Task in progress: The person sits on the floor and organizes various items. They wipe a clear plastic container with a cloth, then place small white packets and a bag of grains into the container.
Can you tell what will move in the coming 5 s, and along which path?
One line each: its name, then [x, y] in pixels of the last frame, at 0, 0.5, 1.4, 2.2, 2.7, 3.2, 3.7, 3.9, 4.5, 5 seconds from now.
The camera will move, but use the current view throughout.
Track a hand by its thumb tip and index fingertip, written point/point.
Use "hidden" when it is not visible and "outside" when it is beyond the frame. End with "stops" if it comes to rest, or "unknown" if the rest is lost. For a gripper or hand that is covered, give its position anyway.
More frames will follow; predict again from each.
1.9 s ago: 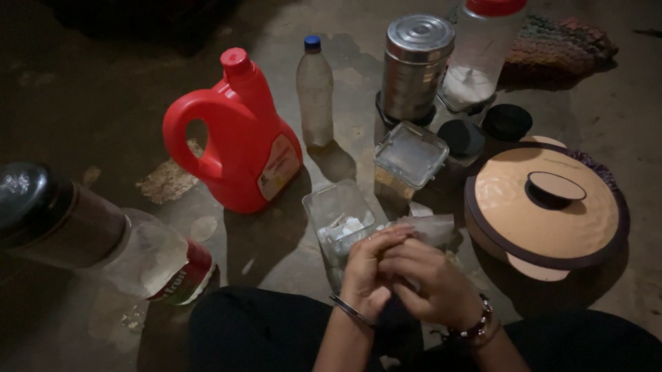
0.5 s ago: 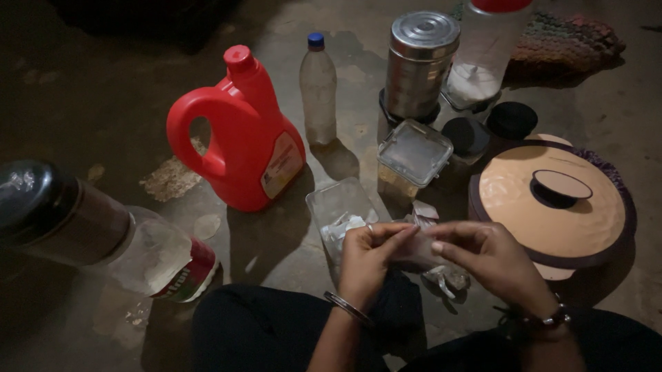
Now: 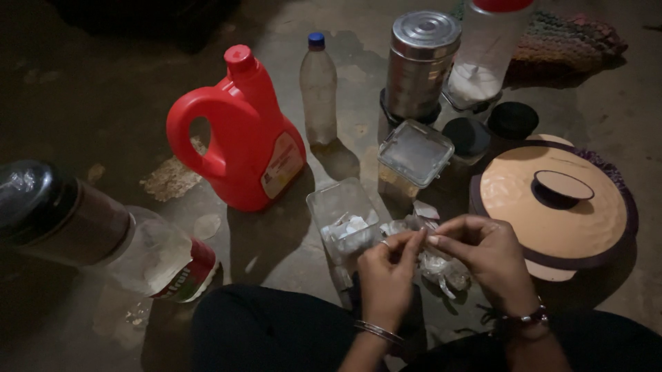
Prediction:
small translucent plastic pouch: [423, 242] [420, 234] [420, 250] [419, 247] [415, 245] [406, 246] [404, 246] [403, 243] [397, 237] [413, 240]
left hand: [419, 236]/[421, 236] [420, 233]/[422, 232] [410, 245]/[408, 242] [407, 230]/[408, 226] [414, 234]/[409, 240] [392, 221]/[391, 234] [386, 223]/[386, 235] [375, 218]/[377, 234] [375, 219]/[375, 222] [396, 242]/[401, 232]
right hand: [437, 241]/[434, 232] [432, 242]/[433, 234] [432, 240]/[423, 231] [434, 244]/[434, 225] [424, 241]/[421, 234] [420, 247]/[416, 236] [421, 243]/[419, 238] [427, 240]/[426, 238] [420, 231]/[415, 226] [428, 232]/[425, 227]

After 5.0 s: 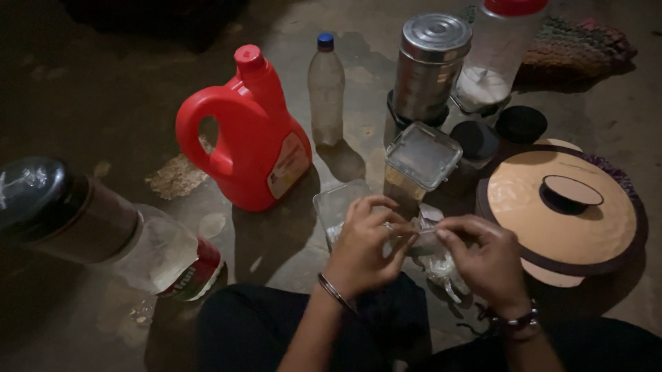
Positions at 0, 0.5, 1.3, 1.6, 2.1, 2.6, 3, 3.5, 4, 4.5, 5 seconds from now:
small translucent plastic pouch: [424, 241] [433, 225] hidden hidden hidden hidden hidden hidden hidden hidden hidden
left hand: [408, 242]/[413, 233] [362, 227]/[364, 218] [335, 243]/[305, 207] [326, 238]/[308, 213] [316, 237]/[314, 225] [314, 239]/[312, 225] [314, 239]/[304, 219] [315, 238]/[303, 214] [324, 239]/[298, 209] [372, 230]/[364, 199] [382, 241]/[371, 201]
right hand: [440, 234]/[436, 228] [460, 223]/[457, 215] [349, 208]/[353, 211] [354, 231]/[353, 225] [350, 229]/[353, 226] [350, 225]/[354, 223] [352, 227]/[353, 222] [336, 239]/[336, 237] [354, 219]/[345, 210] [438, 226]/[439, 218] [443, 229]/[447, 228]

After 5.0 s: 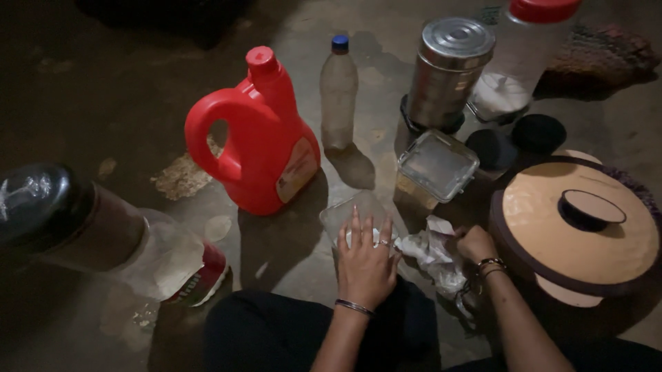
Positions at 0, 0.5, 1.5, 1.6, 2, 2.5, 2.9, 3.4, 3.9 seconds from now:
folded white paper packet: [440, 238] [440, 238] [430, 242] [430, 241] [461, 235] [460, 241] [469, 245] [450, 244] [445, 248]
left hand: [398, 254]/[388, 212] [396, 258]/[386, 213] [394, 264]/[385, 215] [395, 264]/[386, 215] [406, 258]/[384, 212] [445, 264]/[437, 253] [437, 269]/[437, 258] [424, 247]/[430, 254] [414, 235]/[420, 249]
right hand: [455, 238]/[458, 238] [420, 255]/[418, 240] [431, 247]/[446, 241] [430, 245]/[443, 239] [466, 243]/[464, 231] [464, 256]/[459, 233] [465, 251]/[460, 224] [468, 245]/[455, 222] [467, 260]/[450, 226]

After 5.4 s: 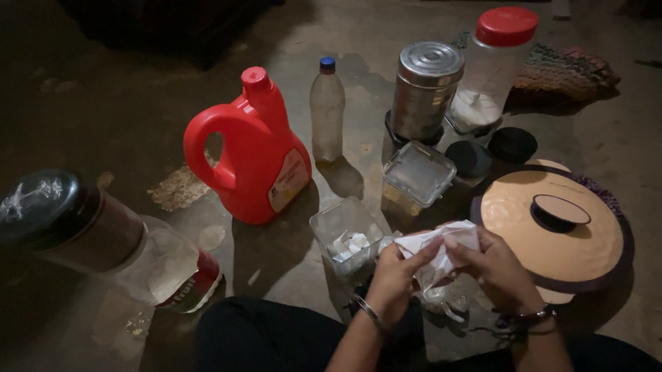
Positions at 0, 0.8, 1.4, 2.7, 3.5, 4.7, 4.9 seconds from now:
folded white paper packet: [437, 248] [438, 247] [340, 225] [329, 241] [349, 237] stops
clear plastic bag of grains: [444, 299] [444, 299] [444, 299] [444, 299] [420, 277] [500, 268] [508, 264]
left hand: [430, 240]/[434, 240] [429, 279]/[429, 275] [312, 233]/[308, 214] [308, 235]/[302, 213] [386, 249]/[366, 220] [456, 265]/[452, 257] [449, 250]/[446, 255]
right hand: [456, 238]/[444, 231] [462, 229]/[444, 226] [342, 226]/[344, 213] [338, 237]/[328, 234] [441, 298]/[434, 276] [477, 241]/[488, 253] [479, 239]/[483, 252]

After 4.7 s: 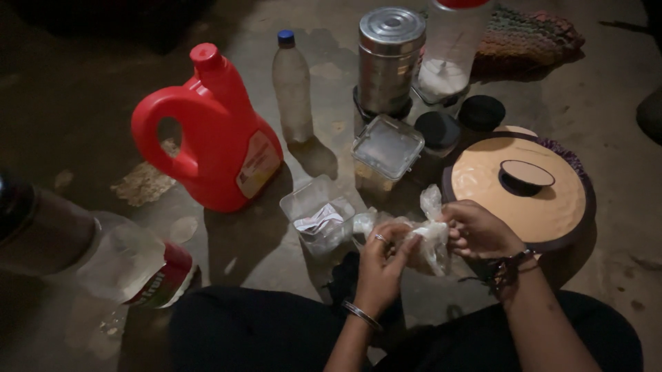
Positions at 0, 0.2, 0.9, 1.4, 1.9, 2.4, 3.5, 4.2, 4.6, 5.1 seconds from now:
clear plastic bag of grains: [427, 240] [424, 237] [425, 233] [428, 232] [422, 219] [422, 220] [415, 216] [409, 214] [424, 215] [442, 213]
left hand: [415, 240]/[412, 233] [407, 226]/[407, 231] [389, 208]/[402, 217] [392, 208]/[403, 216] [416, 222]/[413, 213] [400, 210]/[397, 215] [386, 197]/[388, 198] [365, 182]/[372, 191] [384, 185]/[365, 168] [423, 213]/[424, 201]
right hand: [440, 215]/[451, 226] [439, 213]/[445, 225] [460, 223]/[451, 221] [460, 219]/[453, 218] [425, 227]/[422, 199] [449, 185]/[442, 184] [444, 191]/[441, 193] [454, 188]/[446, 186] [463, 183]/[451, 179] [463, 182]/[449, 179]

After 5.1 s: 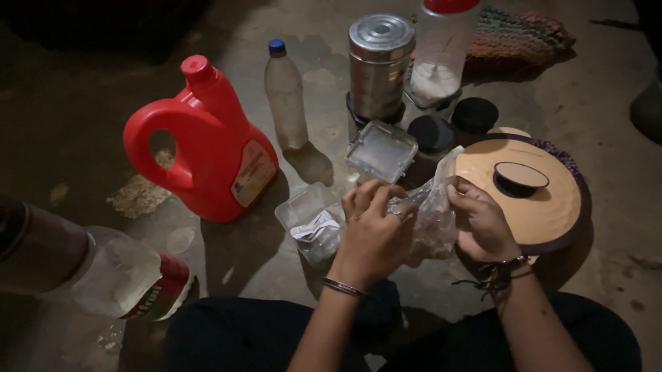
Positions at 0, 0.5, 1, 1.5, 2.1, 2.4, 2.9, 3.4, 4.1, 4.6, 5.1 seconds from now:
clear plastic bag of grains: [428, 220] [427, 224] [430, 225] [432, 221] [444, 210] stops
left hand: [411, 219]/[412, 207] [405, 220]/[409, 212] [424, 228]/[406, 249] [420, 228]/[413, 223] [413, 217]/[431, 215] [407, 216]/[439, 215] [427, 224]/[449, 230] [420, 217]/[442, 233] [443, 230]/[448, 234] [421, 220]/[441, 221] [417, 215]/[436, 216]
right hand: [453, 186]/[439, 183] [450, 186]/[438, 183] [449, 186]/[436, 183] [452, 186]/[440, 183] [485, 176]/[473, 169] [491, 177]/[479, 165] [490, 177]/[480, 167] [486, 178]/[479, 169] stops

